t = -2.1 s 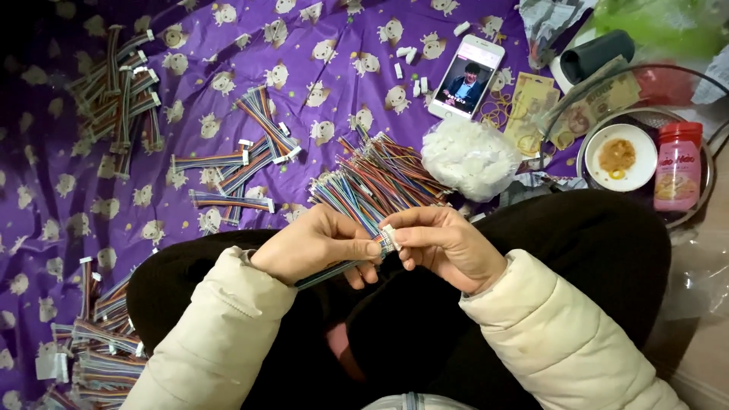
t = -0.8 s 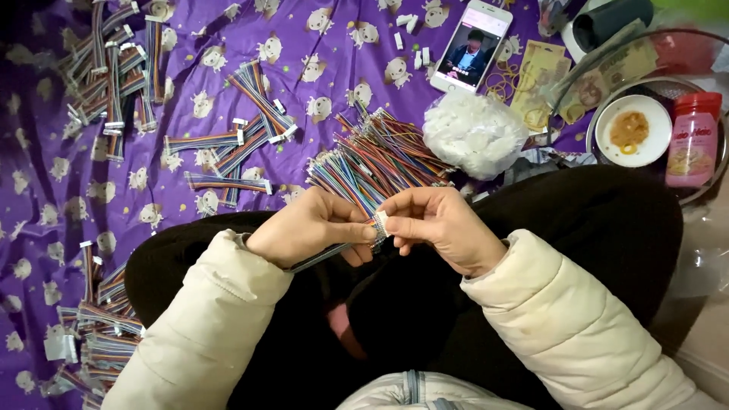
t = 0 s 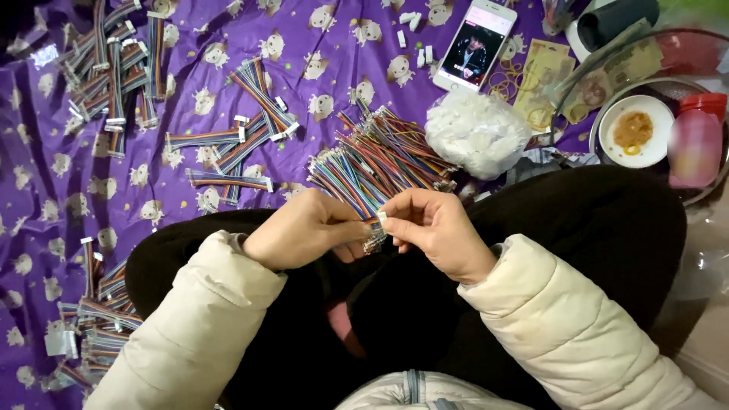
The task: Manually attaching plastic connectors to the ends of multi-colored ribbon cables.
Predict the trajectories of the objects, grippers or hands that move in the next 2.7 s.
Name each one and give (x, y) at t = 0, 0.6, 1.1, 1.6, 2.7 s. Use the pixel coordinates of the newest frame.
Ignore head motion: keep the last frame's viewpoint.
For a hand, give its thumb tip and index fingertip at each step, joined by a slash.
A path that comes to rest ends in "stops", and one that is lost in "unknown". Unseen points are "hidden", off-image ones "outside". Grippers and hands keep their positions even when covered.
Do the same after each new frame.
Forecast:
multi-colored ribbon cable: (325, 233) (320, 224) (321, 214) (226, 170) (238, 178)
small white plastic connector: (383, 219) (388, 210) (378, 201) hidden (270, 150)
clear bag of white connectors: (477, 134) (477, 134) (477, 134) (440, 120) (451, 114)
left hand: (362, 230)/(364, 247) (364, 227)/(361, 223) (359, 212)/(359, 213) (253, 151)/(258, 144) (398, 200)/(423, 178)
right hand: (382, 225)/(382, 214) (384, 212)/(386, 204) (391, 207)/(389, 201) (445, 140)/(446, 129) (417, 125)/(422, 101)

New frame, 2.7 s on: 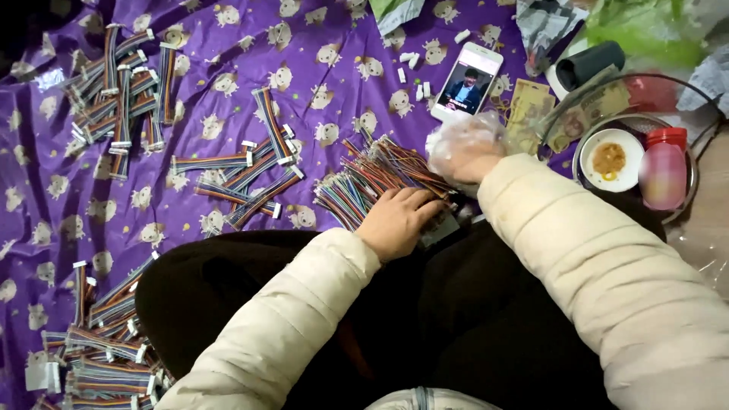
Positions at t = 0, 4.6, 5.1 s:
multi-colored ribbon cable: hidden (320, 248) (364, 283)
clear bag of white connectors: (465, 148) (471, 163) (471, 163)
left hand: (414, 224)/(438, 204) (304, 200)/(317, 194) (405, 249)/(403, 253)

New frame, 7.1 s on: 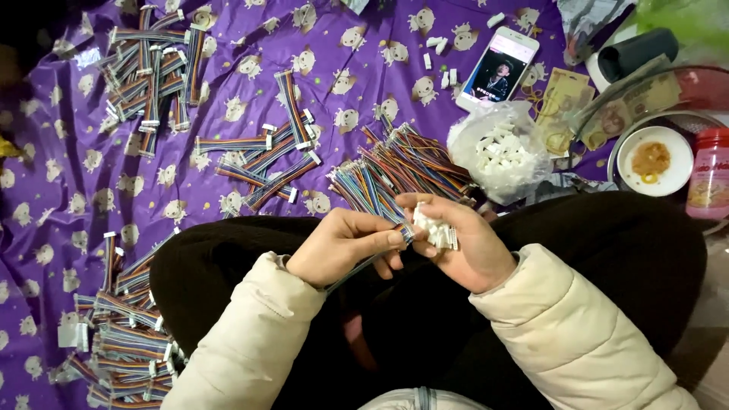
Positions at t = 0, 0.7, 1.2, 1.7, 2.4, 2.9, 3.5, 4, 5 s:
multi-colored ribbon cable: (364, 261) (361, 255) (354, 258) (350, 257) (348, 262) (372, 157) outside (608, 43) outside
handful of white plastic connectors: (436, 228) (432, 238) (446, 241) (447, 244) (442, 243) (474, 220) hidden hidden (500, 208)
clear bag of red rubber bands: (697, 87) (697, 87) (697, 87) (697, 87) (697, 87) (697, 87) (697, 87) (723, 76) outside
left hand: (401, 238)/(405, 244) (388, 229)/(399, 237) (392, 247)/(392, 253) (388, 248)/(388, 257) (384, 254)/(382, 264) (444, 133)/(446, 140) (636, 4)/outside (689, 65)/(666, 65) outside
right hand: (424, 208)/(400, 198) (405, 225)/(388, 225) (416, 231)/(407, 217) (416, 238)/(402, 220) (410, 244)/(402, 227) (457, 185)/(444, 186) (484, 181)/(470, 170) (476, 205)/(468, 195) (511, 198)/(491, 191)

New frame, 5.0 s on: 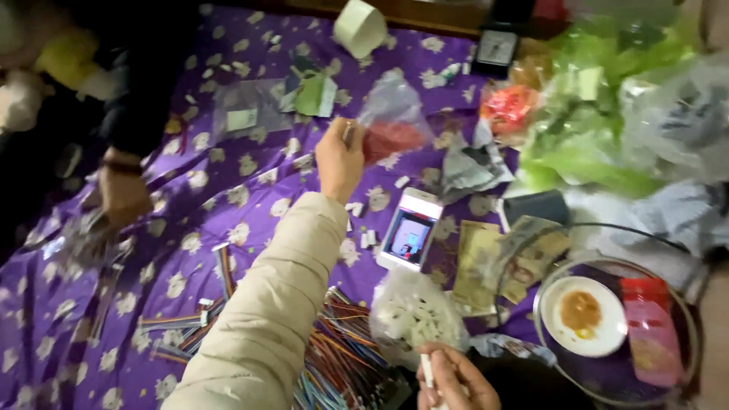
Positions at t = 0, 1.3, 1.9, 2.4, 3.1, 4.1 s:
multi-colored ribbon cable: (347, 134) (56, 408) (56, 408) (76, 395) (75, 404) (237, 304)
multi-colored ribbon cable: hidden hidden (298, 399) (320, 380) (325, 381) (278, 387)
small white plastic connector: hidden outside outside (115, 368) (135, 358) (245, 270)
handful of white plastic connectors: (431, 376) outside outside outside hidden outside
clear bag of red rubber bands: (393, 134) (207, 220) (207, 220) (207, 220) hidden hidden
left hand: (359, 131)/(354, 128) (229, 368)/(268, 383) (225, 335)/(229, 327) (105, 383)/(104, 373) (103, 394)/(110, 390) outside
right hand: (440, 364)/(422, 353) outside outside outside outside outside

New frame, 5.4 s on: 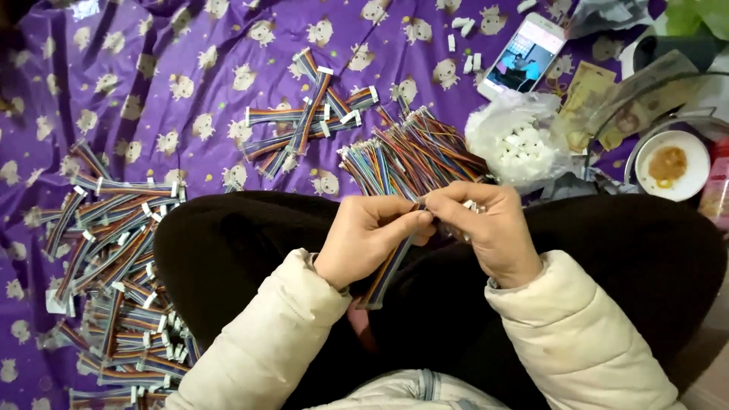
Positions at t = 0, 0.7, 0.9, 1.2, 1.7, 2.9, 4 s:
multi-colored ribbon cable: (392, 260) (406, 218) (409, 219) (401, 258) (398, 266) (382, 234) (365, 253)
handful of white plastic connectors: (468, 214) (472, 212) (472, 211) (470, 219) (466, 217) (458, 219) (440, 243)
left hand: (427, 219)/(429, 223) (422, 216)/(424, 216) (425, 217)/(423, 214) (433, 215)/(432, 226) (446, 222)/(442, 232) (409, 191)/(418, 195) (409, 222)/(419, 225)
right hand: (431, 203)/(426, 198) (427, 204)/(429, 200) (426, 202)/(429, 196) (431, 199)/(425, 197) (426, 196)/(427, 210) (463, 188)/(426, 174) (420, 213)/(404, 214)

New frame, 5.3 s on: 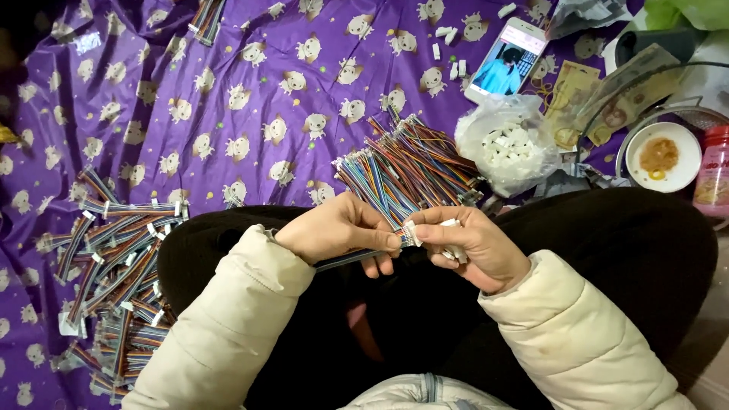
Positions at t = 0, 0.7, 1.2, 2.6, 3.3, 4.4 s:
multi-colored ribbon cable: (355, 255) (354, 257) (350, 249) (353, 238) (358, 232) (308, 119)
small white plastic connector: (412, 233) (408, 236) (407, 237) (411, 230) (412, 223) (344, 95)
handful of white plastic connectors: (452, 244) (445, 236) (443, 238) (441, 236) (444, 236) (443, 212)
left hand: (395, 246)/(394, 254) (394, 249)/(388, 256) (395, 250)/(392, 257) (397, 241)/(395, 256) (390, 228)/(386, 233) (386, 209)/(406, 205)
right hand: (419, 233)/(407, 222) (409, 237)/(408, 230) (412, 238)/(409, 232) (409, 231)/(409, 226) (416, 220)/(416, 214) (415, 201)/(424, 227)

